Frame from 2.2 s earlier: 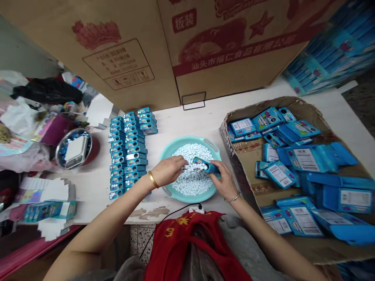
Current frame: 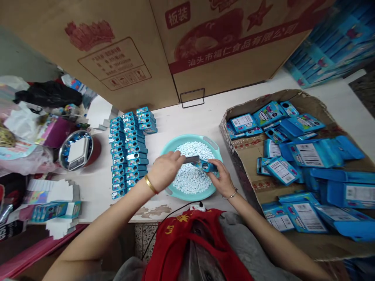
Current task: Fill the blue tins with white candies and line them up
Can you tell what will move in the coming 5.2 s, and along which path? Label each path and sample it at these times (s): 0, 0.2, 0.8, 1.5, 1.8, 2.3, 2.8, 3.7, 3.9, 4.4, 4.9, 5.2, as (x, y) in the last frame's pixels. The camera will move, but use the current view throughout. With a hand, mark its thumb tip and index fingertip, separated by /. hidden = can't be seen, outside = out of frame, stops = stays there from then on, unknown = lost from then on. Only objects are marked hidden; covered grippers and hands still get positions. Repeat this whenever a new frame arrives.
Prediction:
metal scoop: (191, 159) (177, 157) (194, 163) (199, 161) (202, 161) (156, 125) (150, 127) (194, 169) (193, 170) (191, 170) (187, 159) (189, 167)
blue candy box: (204, 165) (210, 161) (217, 158) (207, 172) (203, 167) (159, 127) (151, 128) (150, 135) stops
blue candy box: (243, 123) (243, 123) (243, 123) (243, 123) (243, 123) (239, 120) (238, 118) (218, 210) (221, 180) (199, 175) (201, 171) (212, 171)
left hand: (178, 164)/(181, 162) (170, 160)/(173, 160) (188, 169)/(191, 164) (190, 176)/(196, 169) (194, 173)/(196, 159) (155, 132)/(153, 127) (149, 132)/(147, 126) (192, 176)/(197, 169) (186, 175)/(192, 168) (180, 173)/(186, 171) (176, 165)/(181, 164) (185, 172)/(190, 170)
right hand: (209, 171)/(208, 162) (215, 168)/(216, 159) (221, 168)/(226, 158) (207, 176)/(205, 167) (204, 173)/(203, 162) (238, 119)/(252, 118) (237, 122)/(254, 111) (227, 202)/(208, 191) (215, 194)/(221, 170) (199, 181)/(200, 163) (198, 178)/(204, 161) (203, 182)/(213, 160)

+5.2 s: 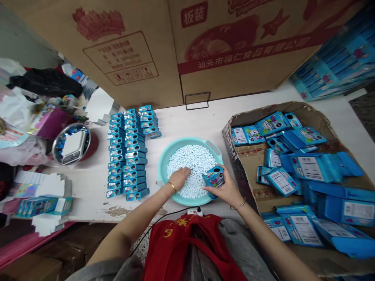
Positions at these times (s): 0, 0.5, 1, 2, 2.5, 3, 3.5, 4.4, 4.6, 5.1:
metal scoop: (190, 170) (187, 172) (195, 174) (196, 177) (197, 172) (190, 167) (193, 176) (206, 167) (200, 153) (153, 136)
blue candy box: (214, 177) (214, 173) (203, 177) (220, 168) (202, 174) (215, 166) (216, 167) (204, 174) (200, 160) (153, 141)
left hand: (185, 175)/(190, 173) (180, 177)/(186, 172) (188, 182)/(190, 181) (188, 183)/(192, 177) (189, 181)/(194, 179) (183, 172)/(188, 170) (186, 180)/(190, 174) (197, 179)/(201, 165) (192, 163)/(193, 155) (150, 143)/(150, 138)
right hand: (204, 187)/(216, 165) (214, 179)/(220, 168) (205, 181)/(203, 173) (219, 175)/(223, 166) (208, 182)/(203, 172) (215, 173)/(218, 164) (217, 173)/(220, 165) (205, 179)/(204, 169) (234, 153)/(234, 146) (258, 120)/(278, 120)

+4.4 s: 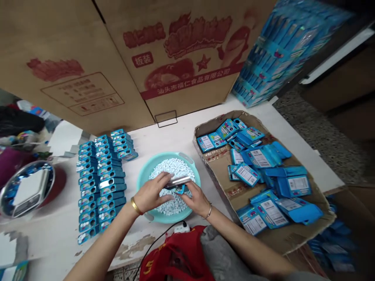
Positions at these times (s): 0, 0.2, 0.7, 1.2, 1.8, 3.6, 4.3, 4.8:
metal scoop: (179, 181) (171, 169) (129, 161) (131, 162) (176, 190) (178, 187) (170, 187) (165, 176)
blue candy box: (179, 188) (173, 176) (131, 166) (129, 162) stops
blue candy box: (227, 130) (227, 130) (223, 132) (216, 145) (201, 197) (194, 176) (178, 188) (186, 180)
left hand: (172, 194)/(174, 180) (165, 180)/(166, 172) (127, 168)/(127, 164) (129, 173)/(130, 169) (176, 195)/(178, 191) (172, 199)/(178, 191) (160, 198)/(167, 193) (158, 184)/(163, 180)
right hand: (181, 193)/(178, 183) (201, 162)/(200, 156) (217, 131)/(231, 128) (211, 151)/(227, 142) (204, 193)/(205, 186) (196, 184)/(199, 173) (184, 193)/(179, 185) (188, 186)/(189, 177)

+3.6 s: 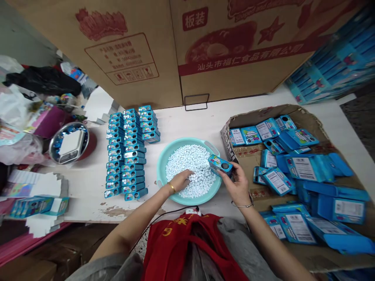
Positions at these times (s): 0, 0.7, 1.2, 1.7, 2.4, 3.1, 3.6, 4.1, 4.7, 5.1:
metal scoop: (196, 172) (195, 170) (185, 158) (195, 177) (200, 174) (196, 176) (196, 174) (198, 174) (157, 131) (151, 138)
blue candy box: (220, 165) (202, 173) (210, 167) (218, 163) (203, 174) (215, 163) (206, 171) (204, 178) (164, 133) (151, 141)
blue candy box: (301, 138) (301, 138) (301, 138) (301, 138) (301, 138) (301, 138) (301, 138) (301, 138) (299, 134) (283, 134)
left hand: (189, 181)/(195, 175) (185, 178)/(191, 175) (177, 164)/(182, 161) (189, 185)/(193, 178) (193, 180)/(192, 182) (189, 184)/(196, 179) (181, 181)/(188, 177) (188, 181)/(190, 176) (159, 140)/(158, 135) (146, 146)/(147, 140)
right hand: (221, 173)/(226, 164) (205, 179)/(202, 170) (212, 173)/(214, 165) (218, 172)/(223, 163) (206, 179)/(204, 170) (215, 170)/(220, 162) (209, 178)/(207, 168) (203, 181)/(203, 171) (289, 126)/(311, 127) (260, 137)/(308, 131)

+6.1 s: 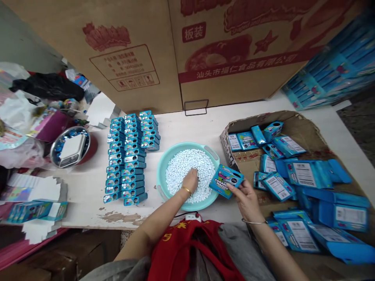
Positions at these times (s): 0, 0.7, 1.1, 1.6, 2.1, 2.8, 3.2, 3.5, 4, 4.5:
metal scoop: (195, 171) (195, 177) (195, 177) (183, 158) (196, 178) (201, 176) (185, 160) (195, 180) (193, 176) (195, 167)
blue candy box: (226, 181) (205, 176) (203, 176) (211, 169) (216, 167) (203, 176) (209, 171) (214, 166) (204, 173) (202, 174)
left hand: (195, 178)/(198, 174) (186, 181)/(190, 177) (188, 180)/(190, 184) (174, 164)/(180, 161) (188, 187)/(194, 179) (193, 182)/(197, 176) (176, 166)/(182, 163) (189, 187)/(196, 182) (182, 183)/(188, 178) (182, 172)/(187, 171)
right hand: (230, 184)/(232, 176) (210, 184)/(208, 173) (209, 184)/(206, 173) (212, 177)/(216, 169) (216, 176)/(222, 168) (207, 183)/(205, 173) (211, 179)/(212, 169) (214, 174)/(218, 166) (210, 180)/(208, 170) (207, 180)/(205, 171)

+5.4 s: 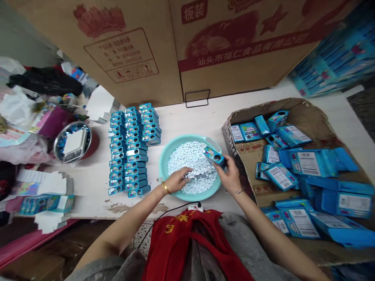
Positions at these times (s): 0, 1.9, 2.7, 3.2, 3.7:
metal scoop: (197, 173) (195, 163) (149, 140) (148, 137) (189, 154)
blue candy box: (215, 157) (201, 168) (151, 146) (149, 142) (148, 145)
blue candy box: (250, 131) (250, 131) (255, 126) (257, 123) (233, 169)
left hand: (189, 180)/(194, 172) (186, 172)/(192, 159) (146, 148)/(144, 144) (149, 145)/(146, 139) (182, 161)/(187, 157)
right hand: (215, 165)/(219, 157) (203, 173)/(202, 163) unknown

